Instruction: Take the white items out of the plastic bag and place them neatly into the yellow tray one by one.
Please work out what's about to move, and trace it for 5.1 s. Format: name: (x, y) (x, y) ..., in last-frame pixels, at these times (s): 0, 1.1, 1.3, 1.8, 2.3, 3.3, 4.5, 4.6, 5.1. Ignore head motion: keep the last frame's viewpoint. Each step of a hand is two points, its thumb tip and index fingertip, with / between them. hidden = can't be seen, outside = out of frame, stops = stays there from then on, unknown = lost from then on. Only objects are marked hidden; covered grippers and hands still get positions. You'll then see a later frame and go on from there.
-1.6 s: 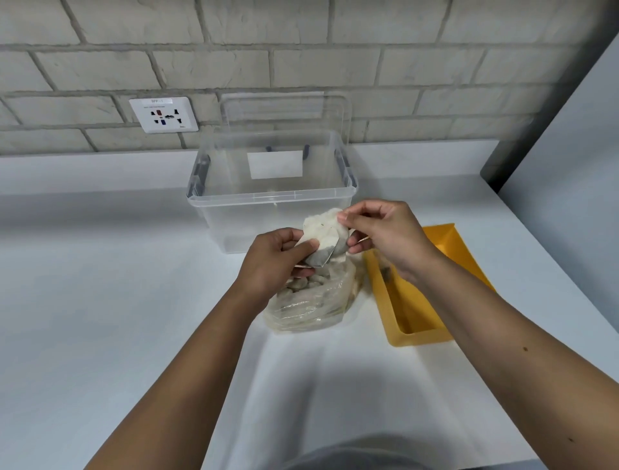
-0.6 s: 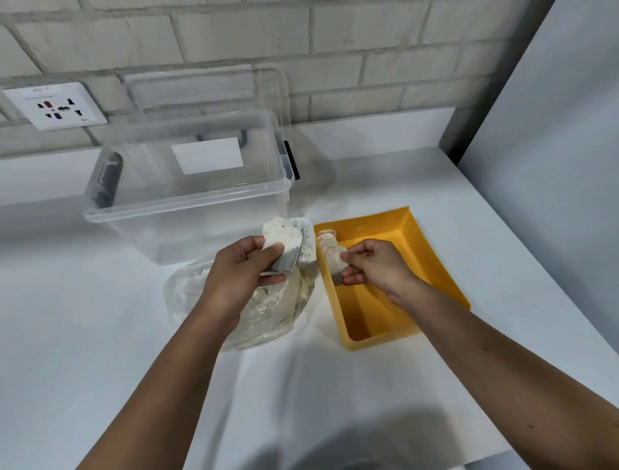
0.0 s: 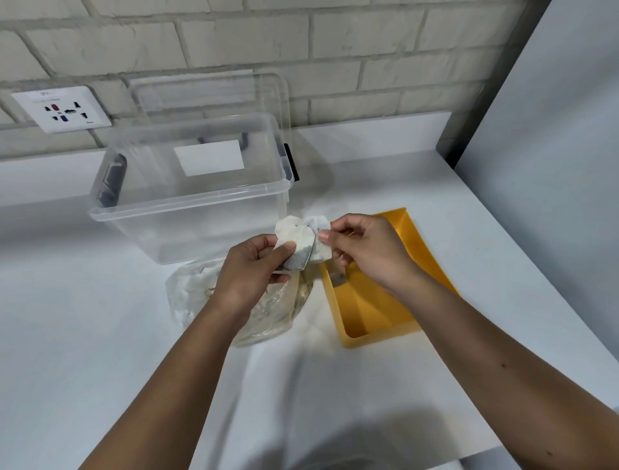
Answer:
white tea bag: (320, 237) (338, 280) (338, 280) hidden hidden hidden hidden hidden hidden
white tea bag: (296, 244) (298, 246) (311, 248) (348, 281) (338, 280) hidden hidden hidden hidden
white tea bag: hidden hidden hidden (297, 241) (298, 244) (343, 289) hidden hidden hidden
white tea bag: hidden hidden hidden hidden hidden (295, 249) (346, 296) (345, 297) (344, 309)
left hand: (290, 243)/(291, 244) (292, 244)/(283, 248) (306, 244)/(295, 250) (291, 239)/(291, 248) (291, 243)/(294, 249) (291, 247)/(288, 248) (270, 259)/(272, 260) (258, 265)/(262, 265) (218, 272)/(223, 269)
right hand: (321, 233)/(326, 236) (333, 236)/(338, 241) (320, 242)/(327, 240) (351, 271)/(358, 270) (339, 271)/(348, 268) (345, 287)/(349, 285) (342, 288)/(350, 284) (341, 289)/(350, 284) (292, 257)/(291, 250)

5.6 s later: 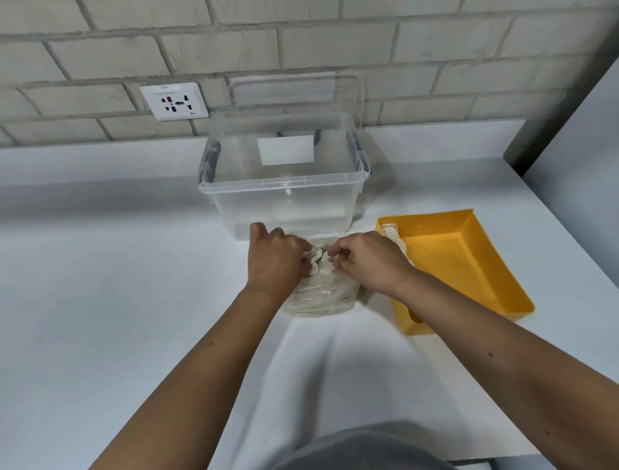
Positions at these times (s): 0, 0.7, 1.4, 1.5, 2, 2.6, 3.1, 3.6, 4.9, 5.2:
white tea bag: hidden (313, 248) (314, 243) (310, 244) (318, 240) (316, 229) (288, 227) (289, 230) (291, 222) (302, 234)
white tea bag: hidden hidden (345, 229) (336, 242) (337, 227) (321, 227) (291, 227) (291, 230) (293, 223) hidden
white tea bag: hidden hidden hidden hidden hidden hidden hidden (316, 262) (326, 234) (314, 240)
left hand: (306, 257)/(298, 263) (309, 241)/(307, 253) (297, 229)/(308, 235) (302, 228)/(310, 232) (322, 247)/(323, 234) (302, 222)/(313, 225) (274, 228)/(276, 227) (273, 227)/(277, 226) (290, 223)/(295, 228) (303, 234)/(309, 247)
right hand: (334, 256)/(328, 251) (331, 243)/(322, 225) (352, 225)/(348, 226) (341, 234)/(341, 236) (342, 219)/(344, 222) (329, 221)/(331, 226) (318, 262)/(311, 258) (320, 254)/(321, 252) (332, 232)/(338, 233) (320, 235)/(329, 233)

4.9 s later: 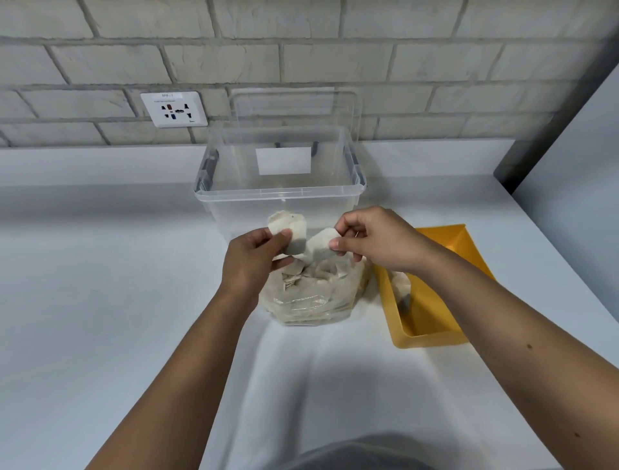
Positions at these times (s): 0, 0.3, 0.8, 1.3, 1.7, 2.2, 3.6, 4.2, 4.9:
white tea bag: (287, 233) (298, 244) (279, 240) (280, 238) (276, 241) (297, 245) (365, 258) (377, 263) (379, 264)
white tea bag: (322, 245) (310, 251) (282, 241) (282, 239) (279, 242) hidden (368, 260) (383, 263) (389, 264)
white tea bag: hidden hidden hidden hidden (296, 271) (313, 253) (405, 301) (410, 305) (410, 305)
left hand: (287, 233)/(291, 238) (299, 245)/(305, 257) (278, 241)/(278, 243) (277, 238)/(279, 242) (271, 241)/(273, 248) (293, 243)/(298, 256) (363, 257)/(365, 263) (380, 263)/(376, 265) (381, 262)/(378, 262)
right hand: (329, 244)/(334, 244) (316, 246)/(325, 244) (312, 258)/(309, 262) (304, 272)/(304, 267) (304, 269)/(306, 264) (314, 237)/(317, 238) (401, 294)/(406, 288) (395, 255)/(398, 262) (402, 263)/(404, 268)

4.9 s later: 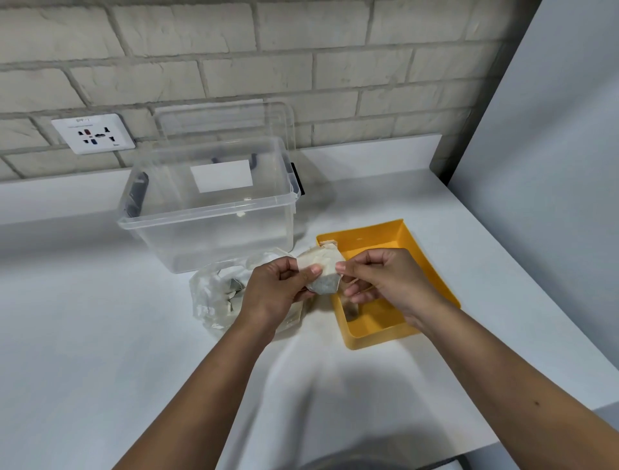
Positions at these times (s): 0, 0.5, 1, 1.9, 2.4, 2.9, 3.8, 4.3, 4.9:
white tea bag: (317, 270) (310, 262) (309, 264) (316, 261) (319, 271) (353, 275) (354, 288) (363, 313) (356, 315)
white tea bag: hidden (312, 263) (311, 265) (365, 317) (354, 315) (355, 317) (355, 317) hidden hidden
white tea bag: (324, 269) (362, 281) (350, 305) (352, 293) hidden hidden hidden hidden hidden
left hand: (318, 268)/(317, 268) (308, 260)/(307, 263) (303, 261)/(305, 266) (310, 259)/(315, 266) (315, 266)/(312, 274) (342, 266)/(340, 273) (328, 281)/(330, 280) (326, 279)/(327, 279) (275, 263)/(276, 265)
right hand: (337, 267)/(341, 270) (366, 280)/(375, 275) (348, 306)/(357, 299) (367, 312)/(372, 311) (346, 305)/(355, 301) (354, 274)/(363, 277) (360, 284)/(365, 279) (366, 305)/(367, 302) (353, 312)/(356, 295)

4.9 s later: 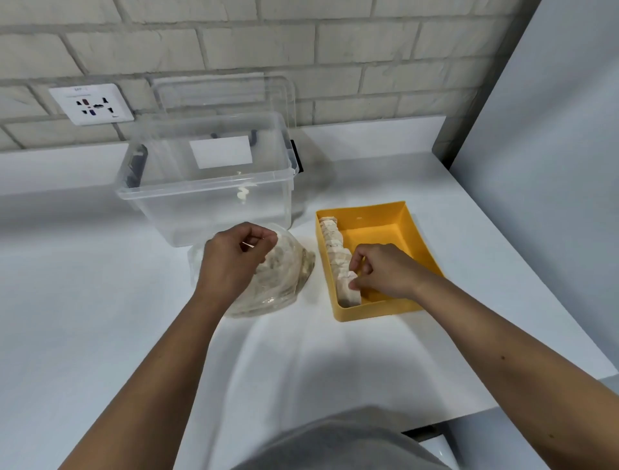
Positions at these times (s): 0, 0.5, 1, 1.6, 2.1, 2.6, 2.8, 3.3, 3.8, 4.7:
white tea bag: hidden hidden (240, 277) (259, 252) (250, 228) (251, 234) (243, 233) (225, 230) (226, 240) (239, 241)
left hand: (272, 236)/(273, 239) (227, 237)/(229, 240) (228, 240)/(233, 237) (251, 259)/(242, 225) (244, 216)/(251, 232) (229, 216)/(254, 233) (245, 227)/(251, 233) (222, 228)/(224, 237) (217, 232)/(227, 240) (235, 233)/(240, 250)
right hand: (347, 287)/(351, 271) (262, 249)/(259, 244) (238, 274)/(256, 278) (256, 233)/(259, 241) (252, 223)/(250, 224) (249, 226)/(253, 223) (245, 227)/(255, 225) (249, 278)/(258, 273) (252, 283)/(262, 274) (250, 237)/(247, 235)

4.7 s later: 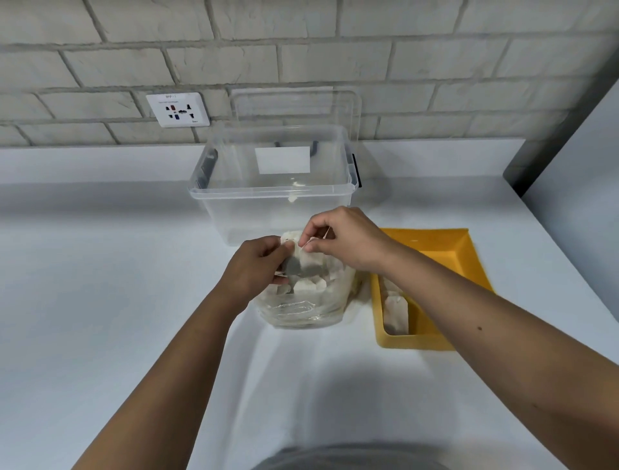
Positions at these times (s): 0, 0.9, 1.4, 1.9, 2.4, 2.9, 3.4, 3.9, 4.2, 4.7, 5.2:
white tea bag: (291, 250) (274, 248) (280, 247) (288, 246) (282, 247) (290, 239) (360, 257) (361, 265) (369, 265) (383, 257) (366, 252)
white tea bag: (306, 256) (280, 252) (285, 252) hidden hidden hidden hidden hidden hidden hidden hidden
white tea bag: (309, 287) (302, 286) (307, 278) (300, 259) (285, 255) (295, 248) (368, 268) (370, 273) (379, 271) (410, 254) (408, 250)
white tea bag: hidden hidden hidden hidden (307, 279) (324, 260) (405, 318) stops
left hand: (289, 242)/(291, 259) (275, 247)/(279, 244) (280, 242)/(280, 245) (295, 251)/(301, 254) (280, 257)/(282, 259) (289, 246)/(295, 248) (358, 261)/(363, 259) (358, 264)/(363, 267) (365, 260)/(369, 269) (384, 254)/(394, 263) (367, 249)/(377, 256)
right hand: (304, 248)/(301, 246) (302, 287)/(299, 269) (303, 277)/(306, 271) (300, 243)/(307, 242) (310, 282)/(321, 273) (335, 260)/(342, 256) (407, 302)/(404, 302) (394, 318)/(394, 309) (395, 300)/(399, 287) (408, 253)/(414, 254) (410, 251)/(414, 251)

